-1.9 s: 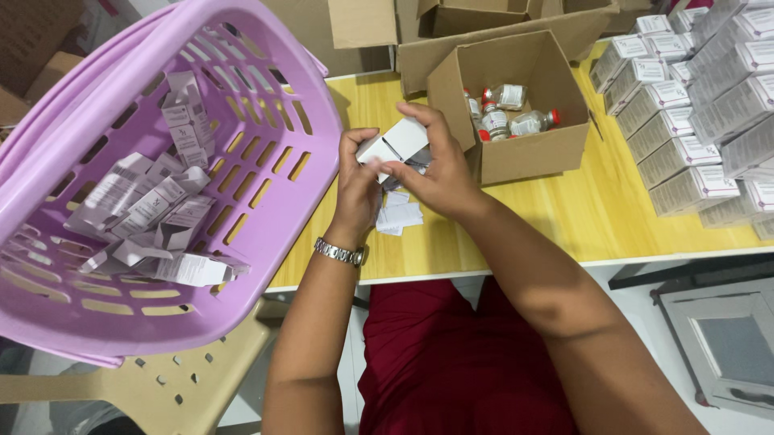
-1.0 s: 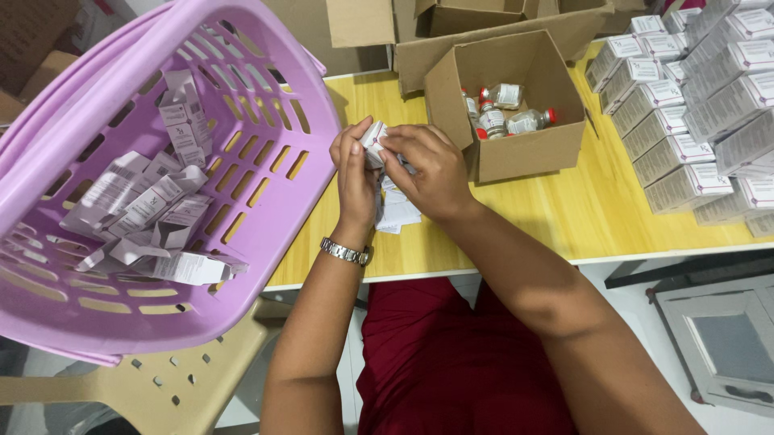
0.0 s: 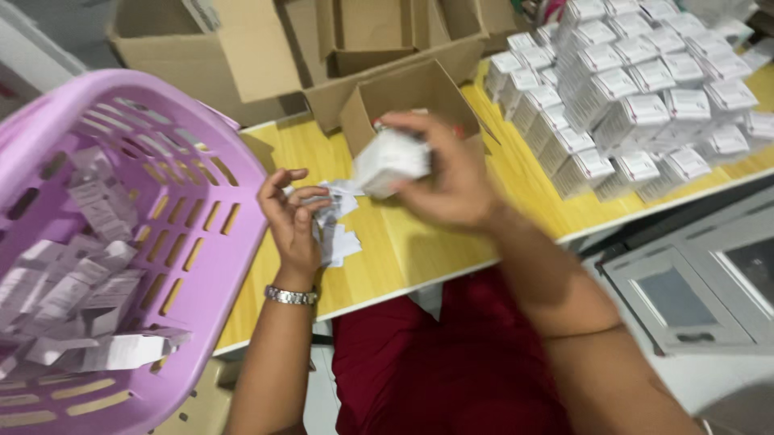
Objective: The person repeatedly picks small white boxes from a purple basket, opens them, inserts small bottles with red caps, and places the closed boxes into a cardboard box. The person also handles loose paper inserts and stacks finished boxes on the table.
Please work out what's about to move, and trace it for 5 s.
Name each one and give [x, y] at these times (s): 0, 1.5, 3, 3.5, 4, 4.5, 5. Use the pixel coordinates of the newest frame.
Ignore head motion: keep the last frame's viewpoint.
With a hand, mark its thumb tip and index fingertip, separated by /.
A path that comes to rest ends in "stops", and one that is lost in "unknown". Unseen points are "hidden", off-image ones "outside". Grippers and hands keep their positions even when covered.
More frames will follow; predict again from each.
small white medicine box: [392, 163] hidden hidden [525, 48] stops
small white medicine box: hidden hidden hidden hidden [270, 175] [298, 191] [306, 202]
left hand: [303, 208]/[280, 167] [302, 200]/[301, 203] [186, 241]/[160, 234] [123, 250]/[91, 233] [294, 188]/[234, 153] [323, 194]/[281, 179] [331, 201]/[301, 208]

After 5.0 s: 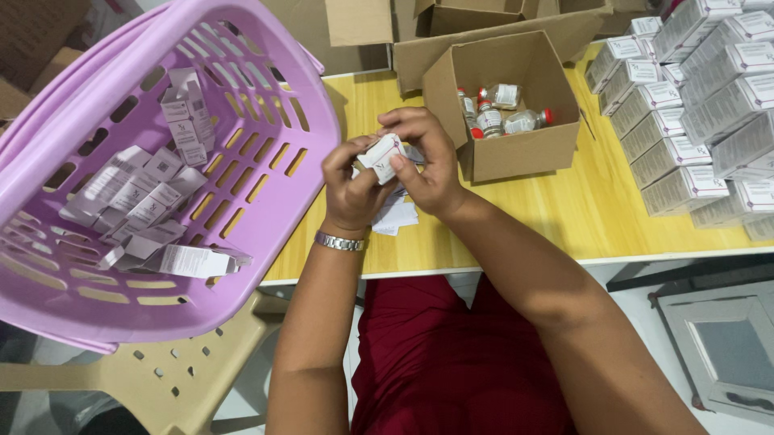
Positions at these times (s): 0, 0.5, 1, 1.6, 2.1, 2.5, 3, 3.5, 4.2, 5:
small white medicine box: [382, 158] [380, 167] [347, 143] [355, 146] [355, 141] [353, 141] [373, 125] [366, 152] [355, 151] [344, 130]
small glass bottle with red cap: [525, 121] [525, 121] [525, 121] [525, 121] [525, 121] [525, 121] [525, 121] [504, 105] [470, 80] [366, 149]
left hand: [404, 163]/[377, 164] [402, 164]/[376, 166] [329, 144]/[311, 125] [332, 134]/[331, 132] [323, 126]/[332, 109] [362, 157]/[349, 119] [345, 138]/[342, 128] [351, 143]/[334, 122] [329, 127]/[331, 125] [347, 136]/[326, 111]
right hand: [393, 154]/[392, 139] [393, 158]/[374, 141] [366, 179]/[362, 122] [378, 151]/[383, 142] [370, 166]/[366, 113] [365, 173]/[357, 132] [380, 144]/[398, 83] [493, 119]/[482, 96] [481, 114]/[464, 64] [373, 172]/[369, 141]

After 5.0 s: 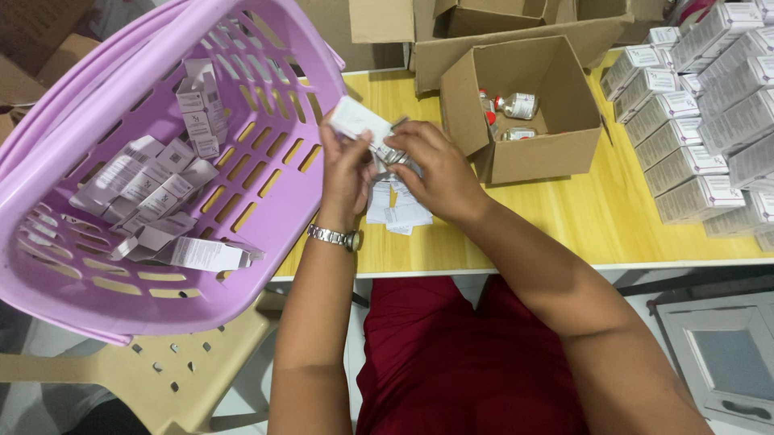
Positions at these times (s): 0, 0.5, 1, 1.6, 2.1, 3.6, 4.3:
small white medicine box: [365, 128] [390, 139] [365, 133] [364, 140] [374, 144] [384, 142] [393, 145]
small glass bottle with red cap: [389, 147] [378, 143] [368, 139] [366, 146] hidden hidden hidden
folded white paper insert: hidden hidden hidden [408, 145] [392, 157] [397, 162] [396, 156]
left hand: [367, 135]/[346, 109] [391, 152]/[381, 114] [342, 118]/[353, 115] [340, 119]/[355, 120] [353, 124]/[361, 131] [384, 129]/[373, 129] [379, 134]/[389, 118]
right hand: [393, 171]/[392, 140] [404, 168]/[411, 142] [396, 194]/[390, 157] [420, 161]/[414, 150] [396, 169]/[396, 166] [404, 166]/[407, 166] [406, 163]/[404, 151]

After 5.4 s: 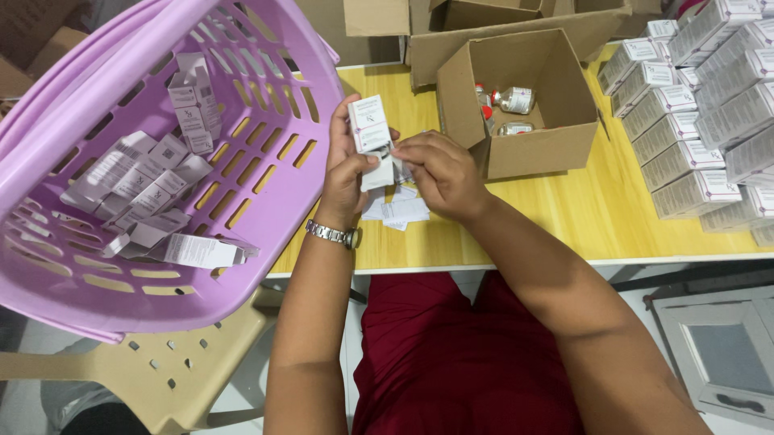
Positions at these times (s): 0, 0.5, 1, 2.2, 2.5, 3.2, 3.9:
small white medicine box: [371, 133] [383, 138] [399, 145] [402, 149] [401, 153] [405, 153] [412, 146]
left hand: [371, 162]/[359, 96] [381, 161]/[373, 99] [363, 148]/[406, 111] [395, 171]/[390, 124] [402, 176]/[392, 130] [398, 167]/[397, 125] [415, 164]/[414, 130]
right hand: [407, 165]/[397, 152] [399, 177]/[396, 151] [406, 152]/[422, 148] [401, 182]/[386, 138] [406, 182]/[389, 144] [402, 169]/[411, 124] [407, 166]/[406, 110]

